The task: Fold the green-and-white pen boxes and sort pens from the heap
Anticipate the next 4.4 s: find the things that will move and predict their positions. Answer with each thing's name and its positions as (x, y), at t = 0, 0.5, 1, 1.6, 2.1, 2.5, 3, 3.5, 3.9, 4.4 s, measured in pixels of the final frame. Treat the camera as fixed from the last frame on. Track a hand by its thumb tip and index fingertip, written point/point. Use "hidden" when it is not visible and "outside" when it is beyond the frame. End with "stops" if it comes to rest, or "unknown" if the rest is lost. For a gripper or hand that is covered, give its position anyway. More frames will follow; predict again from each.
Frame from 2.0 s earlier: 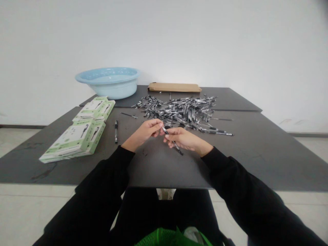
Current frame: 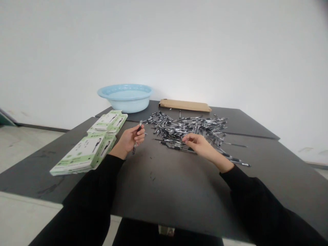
clear pen with black grip: (137, 137) (131, 139) (134, 143) (138, 146) (140, 146) (151, 146) (160, 154) (160, 154) (160, 154) (153, 147)
clear pen with black grip: hidden hidden hidden hidden (175, 150) (176, 153) (172, 161) (171, 161) (172, 160) (195, 151)
left hand: (142, 125)/(143, 127) (137, 126)/(138, 129) (140, 130)/(140, 133) (146, 134)/(146, 137) (151, 137)/(148, 140) (163, 147)/(162, 150) (171, 159)/(160, 166) (172, 158)/(158, 163) (167, 155)/(155, 159) (163, 148)/(158, 153)
right hand: (185, 142)/(182, 142) (169, 124)/(167, 119) (173, 130)/(168, 129) (180, 146)/(176, 147) (178, 152)/(178, 151) (180, 154)/(178, 154) (174, 163)/(172, 164) (174, 164)/(172, 164) (183, 160)/(179, 159) (197, 152)/(193, 151)

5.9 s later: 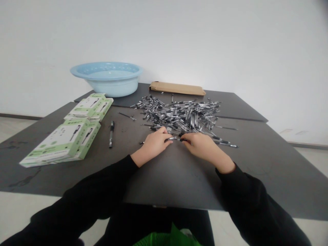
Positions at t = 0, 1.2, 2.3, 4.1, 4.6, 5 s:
clear pen with black grip: (160, 140) (153, 131) (151, 132) hidden hidden hidden
small black pen clip: hidden hidden hidden hidden (146, 90) (149, 81)
left hand: (171, 142)/(171, 140) (156, 129)/(159, 132) (155, 128)/(153, 135) unknown
right hand: (185, 142)/(181, 141) (187, 142)/(182, 140) (187, 137)/(180, 135) (149, 98)/(146, 99) (150, 91)/(148, 93) (154, 83)/(145, 81)

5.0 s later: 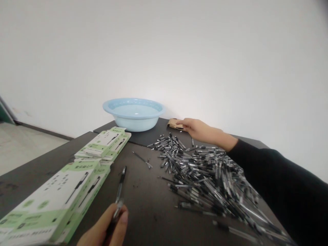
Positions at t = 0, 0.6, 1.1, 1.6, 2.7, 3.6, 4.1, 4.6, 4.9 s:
clear pen with black grip: hidden (209, 212) (210, 213) (219, 214) (233, 225) (234, 223) (236, 226) stops
small black pen clip: (179, 126) (239, 204) (232, 212) (246, 226) (249, 225) (248, 223) (250, 225) (244, 222) (246, 221)
right hand: (185, 129)/(174, 125) (254, 219)/(237, 193) (239, 226)/(219, 205) (250, 226)/(240, 211) (251, 222)/(248, 212) (252, 221)/(250, 216) (254, 227)/(253, 228) (247, 228)/(245, 226) (248, 227)/(242, 206)

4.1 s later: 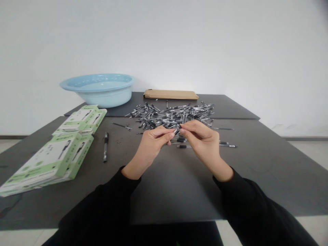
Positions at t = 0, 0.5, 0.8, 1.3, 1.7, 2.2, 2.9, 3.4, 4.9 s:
left hand: (176, 134)/(177, 136) (177, 135)/(178, 137) (178, 133)/(179, 133) (174, 135)/(176, 137) (175, 133)/(175, 134) (177, 134)/(179, 135) (177, 134)/(179, 132) (173, 137)/(176, 145) (171, 134)/(174, 137)

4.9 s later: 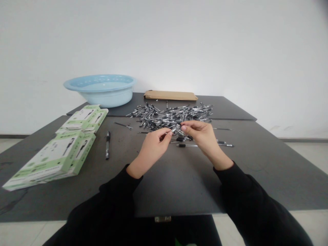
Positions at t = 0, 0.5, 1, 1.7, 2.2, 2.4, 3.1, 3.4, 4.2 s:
clear pen with black grip: (170, 133) (164, 130) (168, 133) (169, 136) (170, 131) (166, 130) (172, 134) (168, 148) (167, 148)
small black pen clip: (180, 128) (170, 161) stops
left hand: (172, 133)/(174, 136) (168, 128)/(170, 133) (169, 131)/(169, 139) (175, 136)/(172, 143) (172, 133)/(171, 140) (168, 131)/(171, 135) (176, 137)/(173, 137) (179, 137)/(177, 139) (179, 137)/(179, 139)
right hand: (182, 126)/(182, 124) (172, 156)/(168, 157) (176, 136)/(174, 139) (176, 132)/(175, 133) (184, 123)/(185, 125) (188, 119)/(188, 126) (177, 128)/(180, 133) (179, 129)/(183, 135) (181, 127)/(183, 133)

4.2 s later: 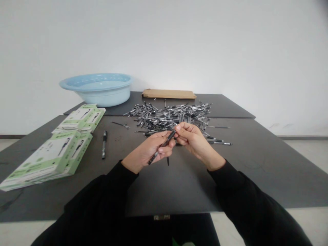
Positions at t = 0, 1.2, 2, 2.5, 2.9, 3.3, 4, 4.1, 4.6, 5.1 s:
clear pen with black grip: (162, 147) (165, 137) (165, 134) (166, 136) (166, 136) (168, 139) (165, 133) (166, 133) (170, 134) (172, 136)
thin pen ink refill: hidden (177, 126) (177, 126) (175, 127) (210, 116) (173, 142) (167, 142) (168, 142) (174, 140) (194, 121)
left hand: (174, 136)/(175, 137) (171, 131)/(170, 141) (168, 130)/(169, 138) (170, 132)/(170, 141) (171, 135)/(168, 142) (180, 139)/(175, 146) (174, 134)/(173, 140) (175, 134)/(173, 140) (177, 137)/(170, 145) (173, 135)/(176, 143)
right hand: (176, 126)/(178, 132) (181, 120)/(185, 126) (186, 124)/(185, 122) (180, 121)/(184, 126) (216, 104)/(218, 113) (177, 121)/(182, 129) (170, 129)/(172, 131) (170, 128)/(173, 132) (177, 122)/(178, 129) (201, 107)/(200, 115)

